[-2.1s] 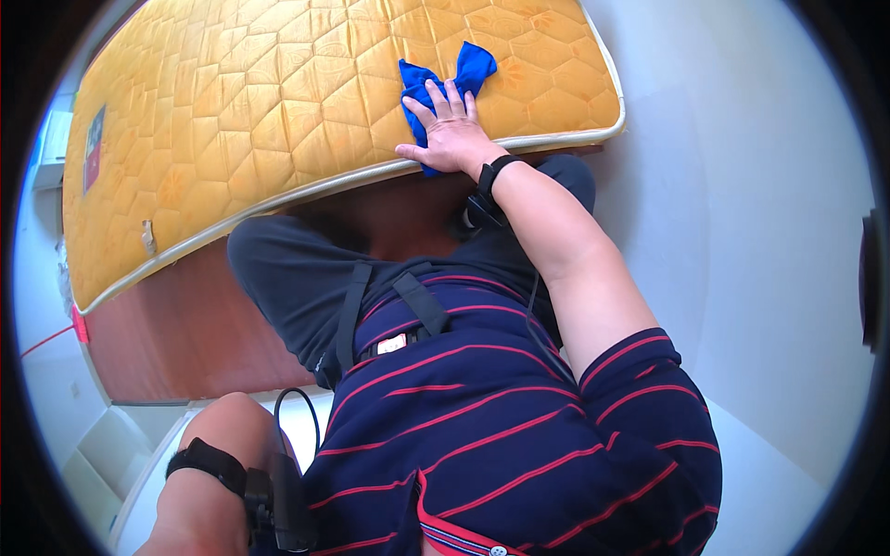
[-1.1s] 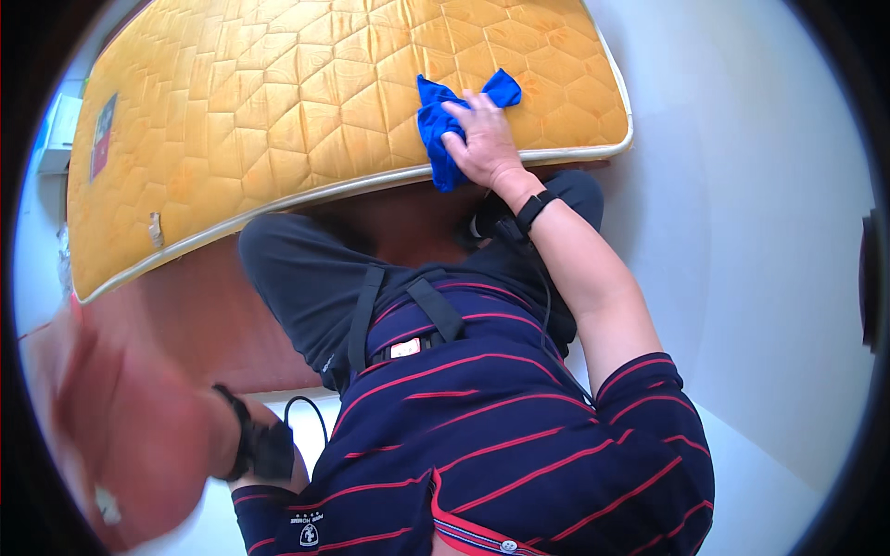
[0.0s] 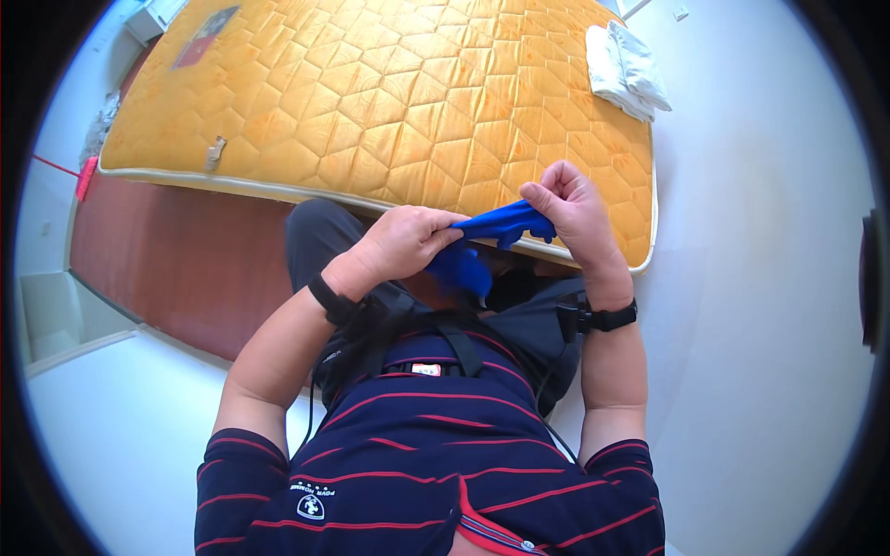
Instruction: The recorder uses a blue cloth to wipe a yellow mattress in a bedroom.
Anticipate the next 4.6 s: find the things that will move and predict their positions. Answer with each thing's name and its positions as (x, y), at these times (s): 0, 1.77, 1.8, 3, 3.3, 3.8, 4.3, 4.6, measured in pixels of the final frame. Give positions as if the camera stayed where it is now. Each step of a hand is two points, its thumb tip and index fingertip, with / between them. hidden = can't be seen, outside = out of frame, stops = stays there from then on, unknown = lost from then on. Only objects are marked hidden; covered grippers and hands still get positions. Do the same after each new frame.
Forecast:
blue cloth: (480, 239) (453, 218) (454, 219) (451, 247) (470, 241) (525, 106) (483, 151) (474, 186)
left hand: (460, 235)/(466, 224) (418, 192)/(424, 175) (418, 196)/(424, 179) (447, 256)/(459, 236) (412, 218)/(439, 218) (471, 57)/(464, 67) (430, 198)/(415, 204) (415, 235)/(404, 241)
right hand: (526, 184)/(541, 192) (507, 213)/(503, 213) (508, 210)/(504, 209) (530, 193)/(511, 205) (547, 196)/(537, 199) (601, 79)/(604, 82) (533, 202)/(533, 199) (518, 248)/(518, 245)

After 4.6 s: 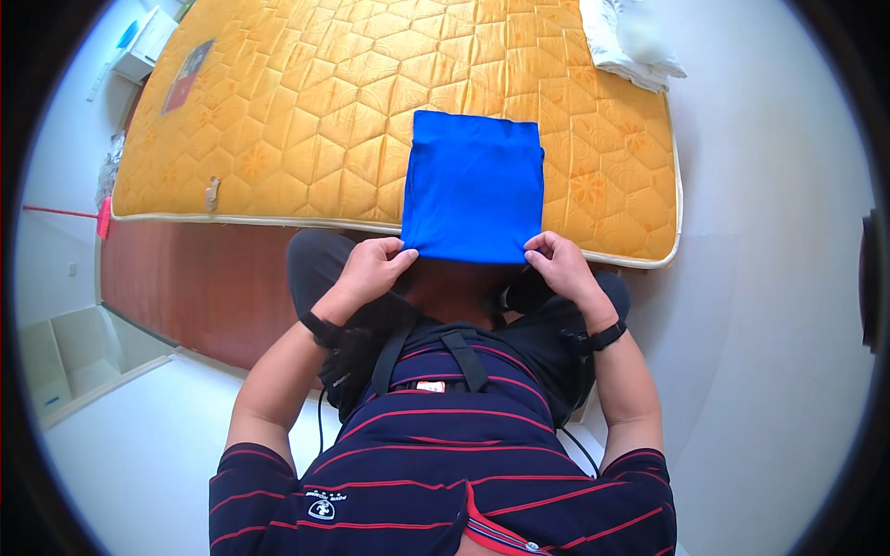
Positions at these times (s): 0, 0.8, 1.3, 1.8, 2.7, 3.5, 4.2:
blue cloth: (474, 189) (479, 151) (476, 142) (455, 136) (428, 128) (454, 162) (488, 192)
left hand: (415, 250)/(407, 255) (509, 185)/(493, 134) (503, 159)/(503, 151) (450, 159)/(452, 130) (462, 161)/(448, 117) (476, 190)/(476, 153) (498, 237)/(515, 203)
right hand: (529, 250)/(530, 246) (597, 166)/(623, 160) (591, 163)/(618, 154) unknown

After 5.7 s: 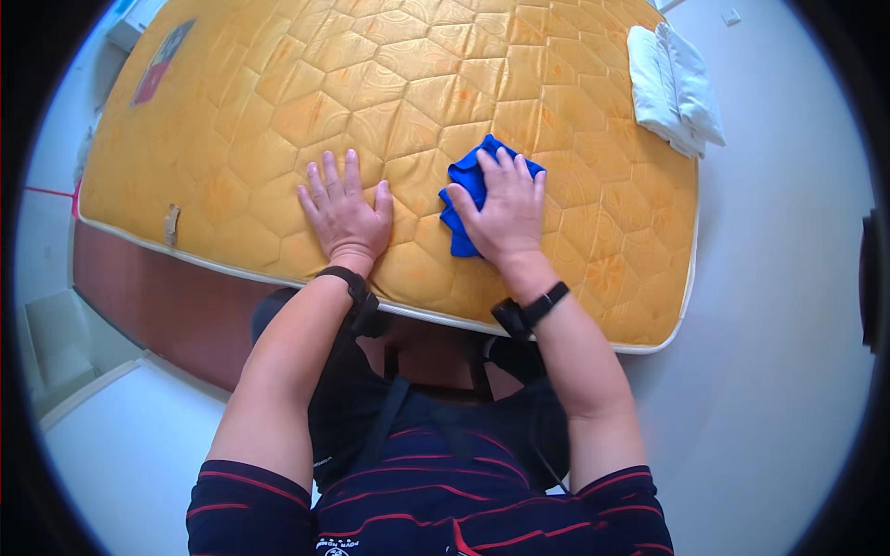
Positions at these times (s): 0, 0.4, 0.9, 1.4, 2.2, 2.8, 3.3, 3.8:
blue cloth: (489, 193) (495, 252) (515, 163) (526, 239) (539, 210) (547, 192) stops
right hand: (457, 193)/(491, 152) (466, 272)/(484, 233) (484, 165)/(508, 131) (489, 262)/(509, 219) unknown

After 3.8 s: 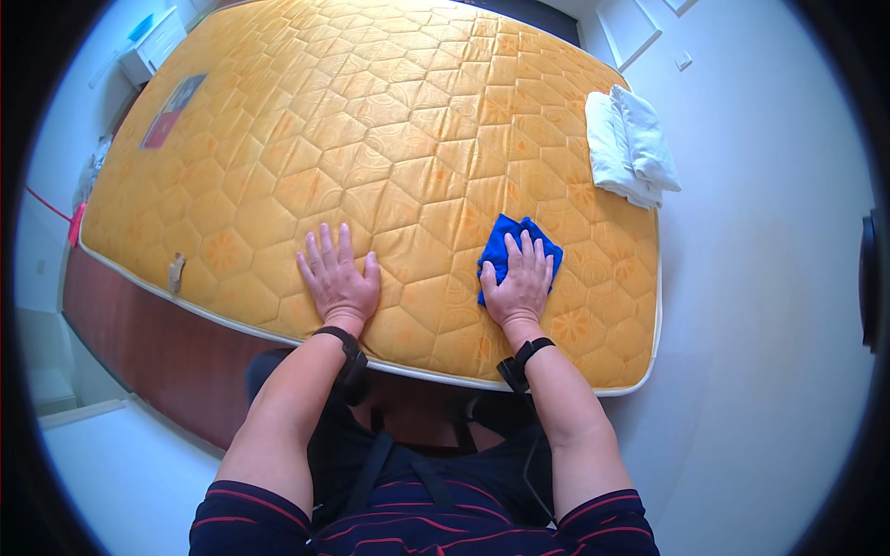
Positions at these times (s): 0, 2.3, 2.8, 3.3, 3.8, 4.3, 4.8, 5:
blue cloth: (519, 257) (520, 259) (520, 259) (519, 259) (510, 260) (509, 201) (504, 124) (505, 120)

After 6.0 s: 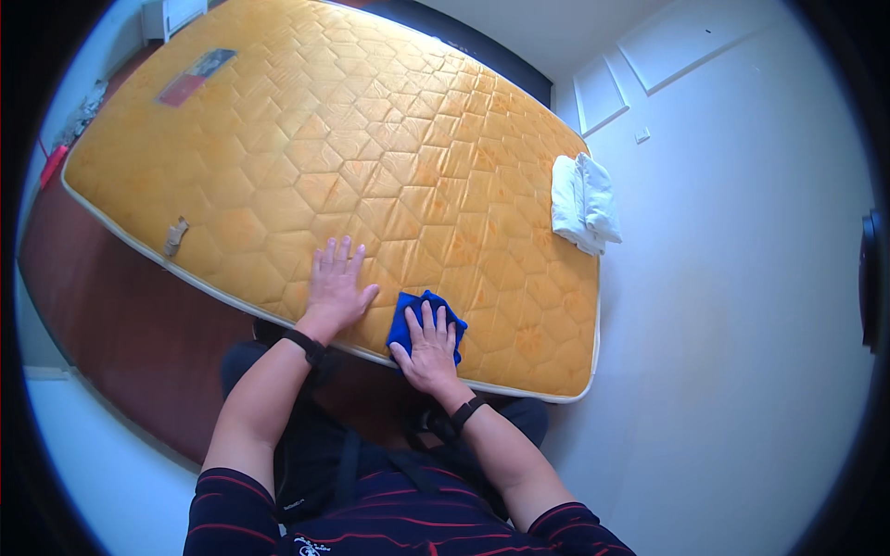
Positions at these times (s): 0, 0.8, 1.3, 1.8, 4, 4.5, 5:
blue cloth: (427, 328) (412, 312) (425, 281) (429, 256) hidden hidden hidden
left hand: (373, 289)/(359, 246) (371, 273)/(361, 242) (369, 281)/(361, 247) (373, 281)/(365, 246) (377, 254)/(362, 273) (374, 261)/(359, 281) (368, 266)/(358, 283)
right hand: (393, 348)/(410, 308) (382, 320)/(406, 289) (393, 283)/(414, 251) (399, 254)/(423, 227) unknown

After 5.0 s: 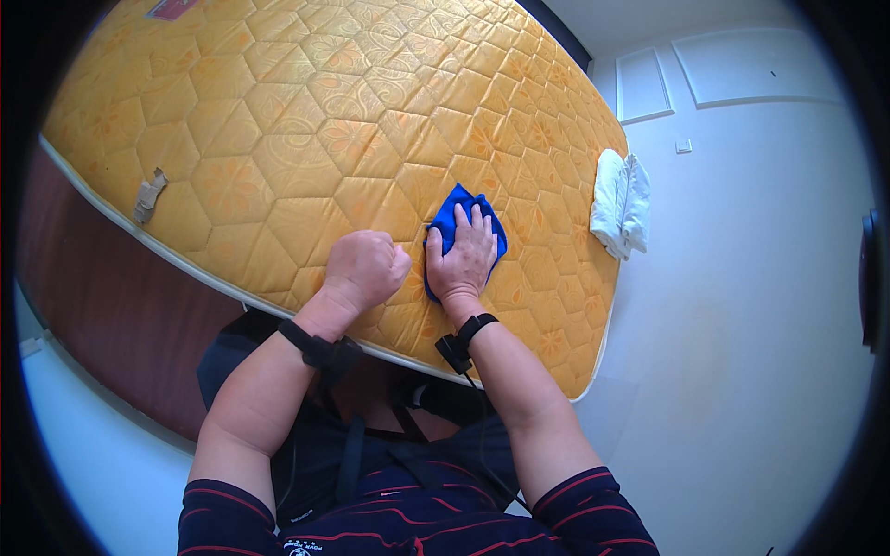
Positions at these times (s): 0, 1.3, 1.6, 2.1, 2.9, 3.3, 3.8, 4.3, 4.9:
blue cloth: hidden (464, 238) hidden hidden (494, 151) (514, 110) (486, 127) (447, 249) (438, 231)
left hand: (399, 247)/(383, 265) (405, 266)/(406, 221) unknown

